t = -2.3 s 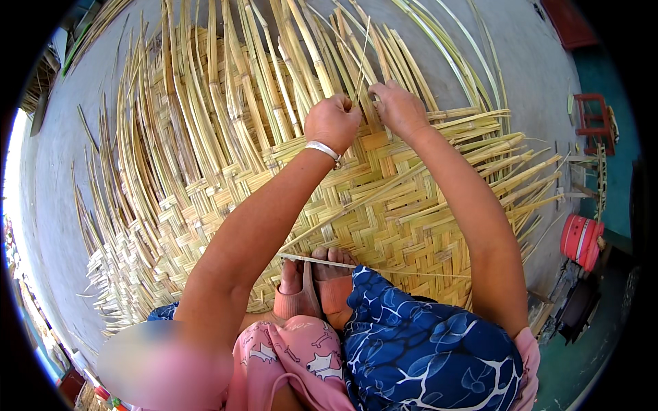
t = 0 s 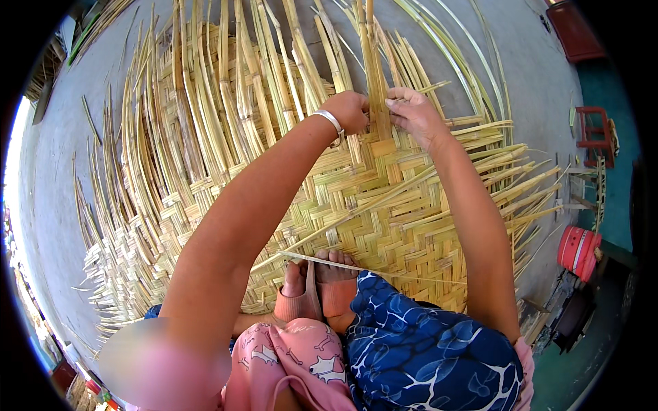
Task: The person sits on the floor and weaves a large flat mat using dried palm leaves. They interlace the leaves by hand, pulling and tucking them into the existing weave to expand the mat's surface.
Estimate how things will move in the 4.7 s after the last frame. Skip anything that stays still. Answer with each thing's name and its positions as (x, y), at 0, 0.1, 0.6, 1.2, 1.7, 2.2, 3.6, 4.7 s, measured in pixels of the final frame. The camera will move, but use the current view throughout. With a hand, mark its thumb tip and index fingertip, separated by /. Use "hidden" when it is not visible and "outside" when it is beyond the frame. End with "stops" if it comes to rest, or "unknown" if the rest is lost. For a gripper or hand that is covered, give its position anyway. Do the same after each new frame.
long wide palm leaf strip: (350, 215) (350, 215) (350, 215) (350, 215) (402, 191) (385, 230) (325, 234) (340, 218)
thin tapering palm leaf strip: (365, 270) (365, 270) (365, 270) (365, 270) (365, 270) (365, 270) (358, 262) (465, 131)
pale narrow palm leaf strip: (396, 100) (397, 109) (398, 119) (410, 120) (418, 120) stops
left hand: (365, 119)/(364, 112) (356, 112)/(362, 105) (356, 151)/(358, 128) (360, 160)/(358, 135) (389, 190)/(381, 185) (381, 211)/(372, 209) (319, 240)/(321, 224) (367, 98)/(349, 89)
right hand: (387, 100)/(383, 97) (391, 108)/(389, 106) (395, 117)/(396, 114) (433, 125)/(432, 115) (439, 172)/(431, 175) (425, 188)/(417, 184) (364, 273)/(361, 259) (442, 130)/(432, 128)

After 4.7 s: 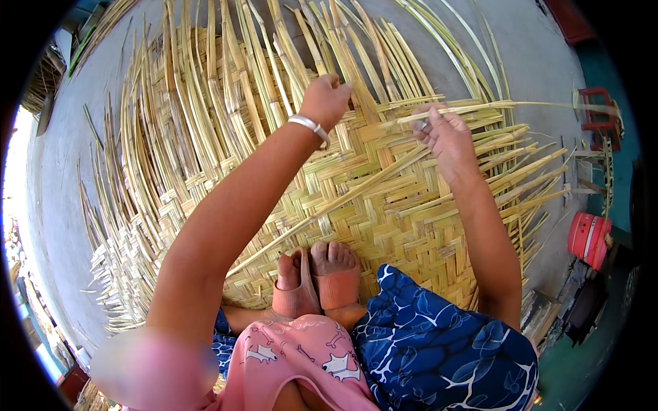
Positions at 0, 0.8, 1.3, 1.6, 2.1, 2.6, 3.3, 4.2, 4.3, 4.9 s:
thin tapering palm leaf strip: (458, 109) (455, 84) (460, 79) (463, 75) (473, 115) (438, 88) (444, 88) (436, 103) (436, 103) (461, 96)
left hand: (353, 84)/(336, 78) (367, 77)/(361, 77) (352, 105)/(350, 109) (351, 109)/(349, 107) (352, 121)/(349, 117) (345, 119)/(343, 107) (351, 136)/(350, 118) (349, 126)/(353, 117) (357, 118)/(361, 111) (403, 110)/(396, 101)
right hand: (433, 109)/(422, 109) (430, 80)/(423, 80) (407, 84)/(403, 83) (400, 87)/(398, 88) (404, 113)/(401, 113) (415, 94)/(413, 99) (401, 97)/(403, 112) (402, 120)/(404, 123) (413, 116)/(409, 119) (454, 99)/(449, 93)

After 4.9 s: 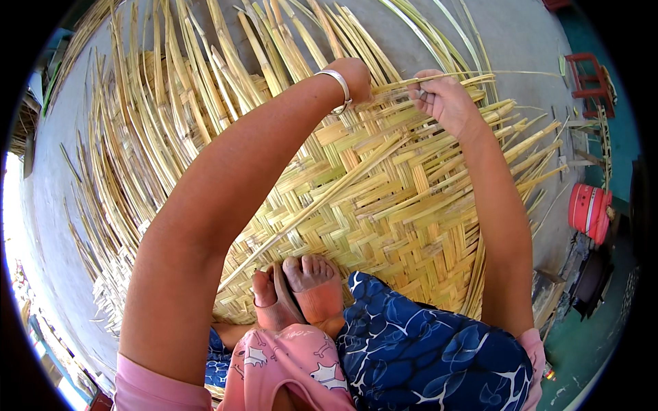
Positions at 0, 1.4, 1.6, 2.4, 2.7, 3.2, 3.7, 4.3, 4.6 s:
thin tapering palm leaf strip: (432, 77) (372, 77) (370, 76) (374, 82) (380, 80) (390, 78) (393, 75) (398, 81) (394, 77)
left hand: (367, 101)/(359, 92) (352, 79)/(344, 87) (351, 77)/(343, 86) (354, 88)/(359, 83) (341, 81)/(345, 71) (343, 105)/(334, 92) (343, 101)/(335, 90) (346, 122)/(339, 95) (351, 126)/(340, 94)
right hand: (423, 81)/(417, 75) (372, 70)/(375, 60) (369, 66)/(370, 59) (384, 70)/(392, 59) (399, 69)/(409, 68) (404, 71)/(410, 69) (408, 70)/(414, 66) (413, 79)/(418, 76) (408, 68)/(412, 69)

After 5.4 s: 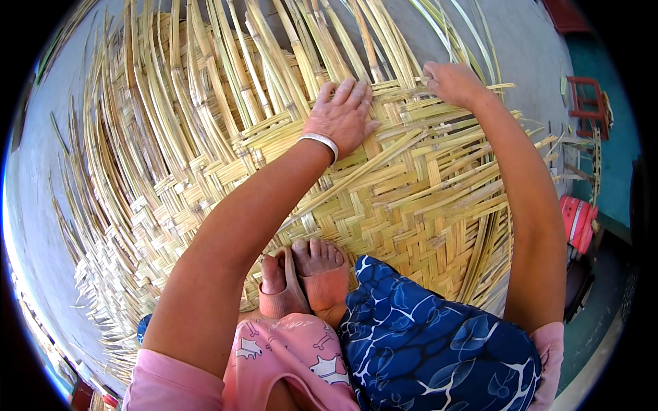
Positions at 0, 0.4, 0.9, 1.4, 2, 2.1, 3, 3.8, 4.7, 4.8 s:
short split palm leaf strip: hidden hidden hidden (407, 149) (443, 113) (426, 134) (430, 135) (426, 146) (426, 133) (425, 133)
left hand: (377, 120)/(369, 87) (379, 122)/(374, 89) (379, 122)/(374, 89) (383, 139)/(383, 131) (398, 139)/(393, 145) (399, 151)/(397, 159) (381, 163)/(376, 167) (359, 173)/(349, 181) (374, 172)/(366, 175) (373, 172)/(365, 175)
right hand: (429, 80)/(434, 76) (436, 79)/(453, 80) (447, 73)/(454, 67) (408, 152)/(405, 157) (416, 144)/(404, 142) (430, 138)/(417, 132) (414, 149)/(404, 139) (426, 147)/(414, 137) (413, 140)/(406, 138) (414, 139)/(407, 137)

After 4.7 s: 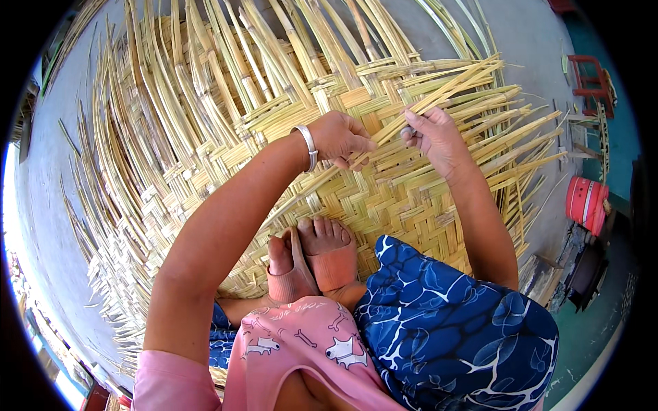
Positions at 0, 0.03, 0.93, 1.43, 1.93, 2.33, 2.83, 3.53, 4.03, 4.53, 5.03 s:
long wide palm leaf strip: (306, 187) (306, 187) (306, 187) (286, 204) (270, 218) (251, 224) (207, 228) (232, 235) (235, 242) (239, 236) (211, 235)
short split palm leaf strip: (424, 106) (423, 106) (428, 102) (436, 110) (431, 158) hidden hidden hidden hidden hidden hidden
left hand: (375, 147)/(368, 151) (374, 147)/(367, 151) (368, 145)/(361, 149) (350, 151)/(337, 143) (258, 236)/(248, 229) (247, 234)/(244, 226) (221, 232)/(208, 216) (234, 238)/(236, 235) (234, 247)/(222, 241) (234, 239)/(231, 243) (180, 254)/(179, 267)
right hand: (410, 113)/(405, 113) (411, 112)/(405, 112) (415, 107)/(407, 109) (426, 110)/(421, 113) (418, 157)/(414, 162) (338, 197)/(329, 207) (337, 138)/(324, 144) (284, 197)/(273, 193) (300, 161)/(291, 172) (300, 179)/(293, 181) (324, 146)/(322, 149)

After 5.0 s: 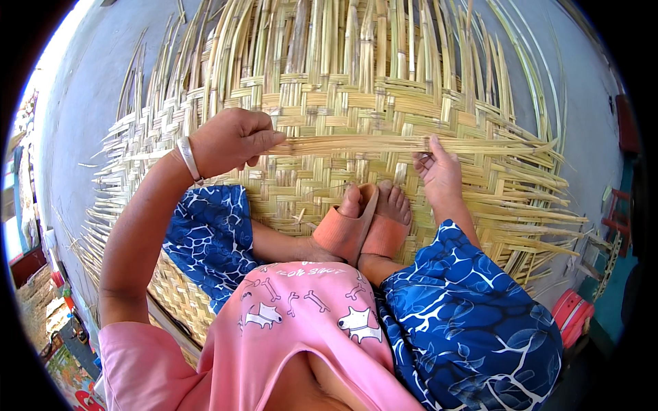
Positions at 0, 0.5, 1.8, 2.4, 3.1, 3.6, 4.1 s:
long wide palm leaf strip: (314, 145) (276, 115) (281, 71) (275, 80) (269, 91) (272, 88) (265, 93)
left hand: (280, 138)/(261, 152) (242, 99)/(229, 96) (281, 44)/(277, 47) (286, 44)/(284, 43) (283, 41)/(289, 42) (294, 30)/(306, 33) (288, 24)/(299, 25)
right hand: (433, 137)/(427, 140) (441, 112)/(433, 105) (372, 48)/(374, 48) (368, 47)/(378, 50) (372, 49)/(376, 43) (348, 41)/(361, 42) (343, 36)/(360, 32)

